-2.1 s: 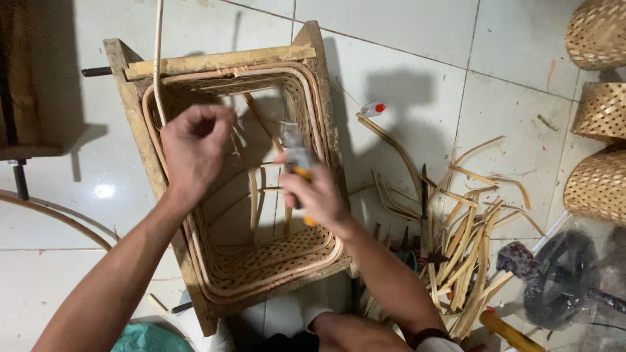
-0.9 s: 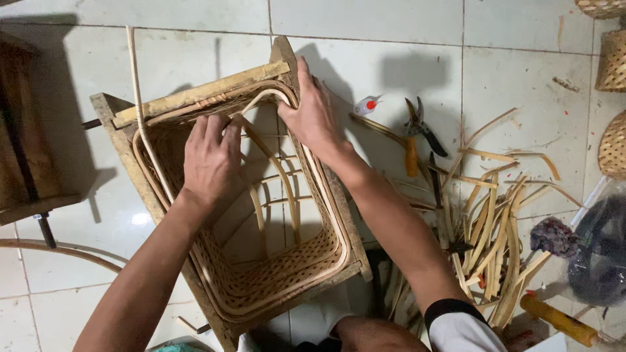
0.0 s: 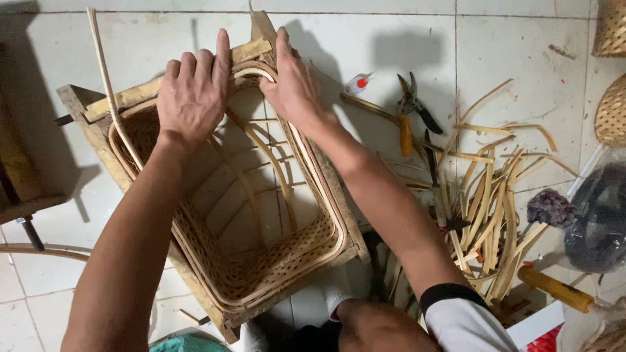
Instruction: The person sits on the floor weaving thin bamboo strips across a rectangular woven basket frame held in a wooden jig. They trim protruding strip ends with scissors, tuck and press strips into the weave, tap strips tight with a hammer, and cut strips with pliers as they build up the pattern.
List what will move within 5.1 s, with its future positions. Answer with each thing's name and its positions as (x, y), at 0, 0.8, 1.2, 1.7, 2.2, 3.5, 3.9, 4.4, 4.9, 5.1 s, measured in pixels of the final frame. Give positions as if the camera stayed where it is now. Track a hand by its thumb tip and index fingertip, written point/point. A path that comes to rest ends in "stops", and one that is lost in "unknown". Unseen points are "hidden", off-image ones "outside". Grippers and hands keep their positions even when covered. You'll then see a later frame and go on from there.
flat curved bamboo strip: (386, 115) (386, 115) (386, 115) (386, 115) (404, 124) (337, 169) (323, 169) (307, 168) stops
long pale rattan rim strip: (291, 276) (289, 273) (290, 276) (288, 280) (289, 289) hidden (293, 280) stops
left hand: (234, 67)/(225, 14) (229, 72)/(214, 21) (233, 77)/(214, 26) (238, 82)/(208, 46) (235, 93)/(205, 80) unknown
right hand: (259, 74)/(283, 8) (255, 72)/outside (251, 77)/(271, 12) (248, 86)/(272, 47) (377, 113)/(383, 97) (315, 89)/(313, 58) (298, 97)/(293, 72) (264, 103)/(258, 78) (267, 107)/(261, 86) (262, 105)/(256, 80)

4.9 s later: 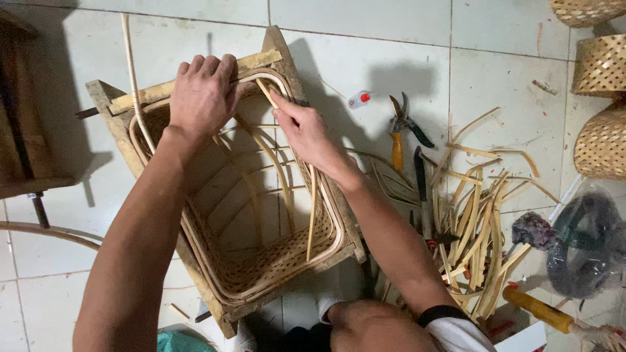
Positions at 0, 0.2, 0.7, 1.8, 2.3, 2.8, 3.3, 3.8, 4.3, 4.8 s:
flat curved bamboo strip: (312, 171) (312, 171) (304, 155) stops
long pale rattan rim strip: (284, 275) (285, 274) (288, 263) (294, 257) (292, 256) (291, 257) (304, 258) (275, 274) (280, 277) (285, 279)
left hand: (252, 78)/(231, 61) (250, 79)/(230, 63) (172, 130)/(120, 97) (166, 145)/(132, 109) (172, 119)/(106, 110) (160, 123)/(132, 110) (155, 127)/(119, 109) (155, 129)/(130, 125) unknown
right hand: (276, 112)/(271, 92) (271, 109)/(268, 87) (251, 286)/(242, 268) (169, 63)/(136, 52) (186, 92)/(184, 91) (189, 123)/(193, 107) (262, 284)/(244, 272) (278, 259)/(269, 247) (377, 282)/(389, 268) (375, 271)/(383, 266)

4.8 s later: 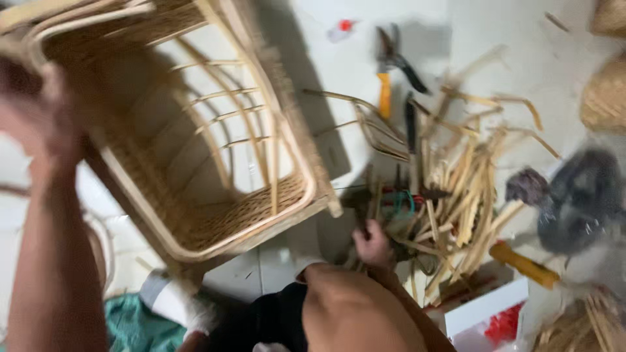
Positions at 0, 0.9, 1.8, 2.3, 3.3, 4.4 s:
hammer with black handle: (366, 217) (287, 238) (244, 240) (276, 244) (369, 212) (321, 214)
long pale rattan rim strip: (249, 231) (255, 213) (249, 210) (255, 219) (256, 209) (245, 210)
left hand: (41, 66)/(11, 40) (57, 32)/(51, 46) (66, 28)/(18, 19) (62, 49)/(43, 47) (74, 48)/(21, 21) (66, 48)/(18, 15)
right hand: (356, 226)/(365, 221) (296, 246)/(287, 227) (251, 259)/(242, 233) (289, 261)/(282, 234) (360, 226)/(363, 221) outside

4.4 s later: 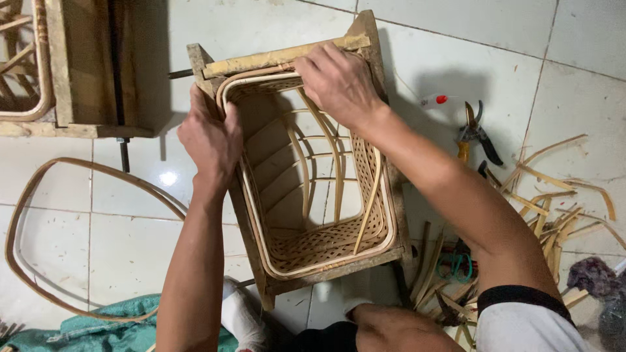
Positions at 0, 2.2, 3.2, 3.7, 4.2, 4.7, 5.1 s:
pruning shears with orange and black handles: (472, 133) (389, 174) (311, 124) (310, 119) (351, 125) (494, 148) (483, 140)
left hand: (226, 104)/(204, 79) (276, 85)/(286, 74) (273, 87)/(287, 70) (273, 89)/(285, 69) (275, 84)/(294, 68) (295, 82)/(307, 69) (294, 79)/(307, 64)
right hand: (308, 70)/(302, 63) (364, 188)/(365, 184) (303, 140)/(313, 151) (299, 137)/(304, 136) (335, 141)/(332, 146) (470, 156)/(511, 143) (414, 116)/(427, 96)

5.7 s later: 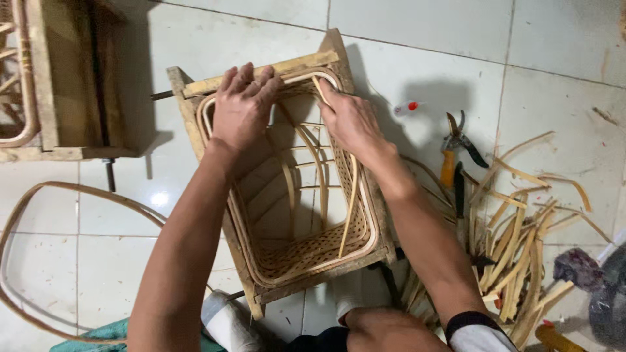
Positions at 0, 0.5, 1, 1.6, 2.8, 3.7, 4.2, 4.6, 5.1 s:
hammer with black handle: (388, 279) (388, 279) (388, 279) (388, 279) (388, 279) (388, 279) (388, 279) (392, 285) (433, 288)
flat curved bamboo strip: (354, 168) (387, 172) (439, 179) stops
left hand: (267, 91)/(278, 71) (269, 91)/(280, 76) (265, 93)/(277, 74) (273, 109)/(276, 96) (277, 117)/(271, 104) (285, 100)/(279, 93) (255, 109)/(256, 111) (247, 118)/(250, 114) (270, 105)/(265, 106)
right hand: (321, 105)/(323, 79) (353, 97)/(354, 66) (296, 82)/(293, 89) (283, 86)/(280, 89) (283, 94)/(280, 99) (341, 114)/(349, 110) (375, 245)/(374, 246) (393, 307)/(390, 290) (423, 295)/(429, 282)

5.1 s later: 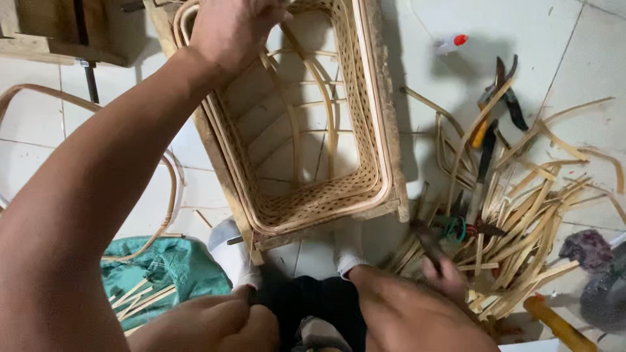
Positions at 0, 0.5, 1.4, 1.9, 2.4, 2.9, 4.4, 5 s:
hammer with black handle: (432, 252) (349, 250) (421, 200) (401, 194) (309, 207) (387, 178) (382, 57) (382, 57)
long pale rattan rim strip: (323, 217) (318, 221) (309, 228) (316, 225) (290, 223) (314, 224) (323, 209) (306, 219)
right hand: (421, 257)/(430, 246) (347, 272)/(337, 239) (414, 214)/(417, 188) (386, 199)/(395, 183) (306, 216)/(303, 194) (364, 196)/(363, 177) (380, 35)/(385, 18) (202, 140)/(215, 124)

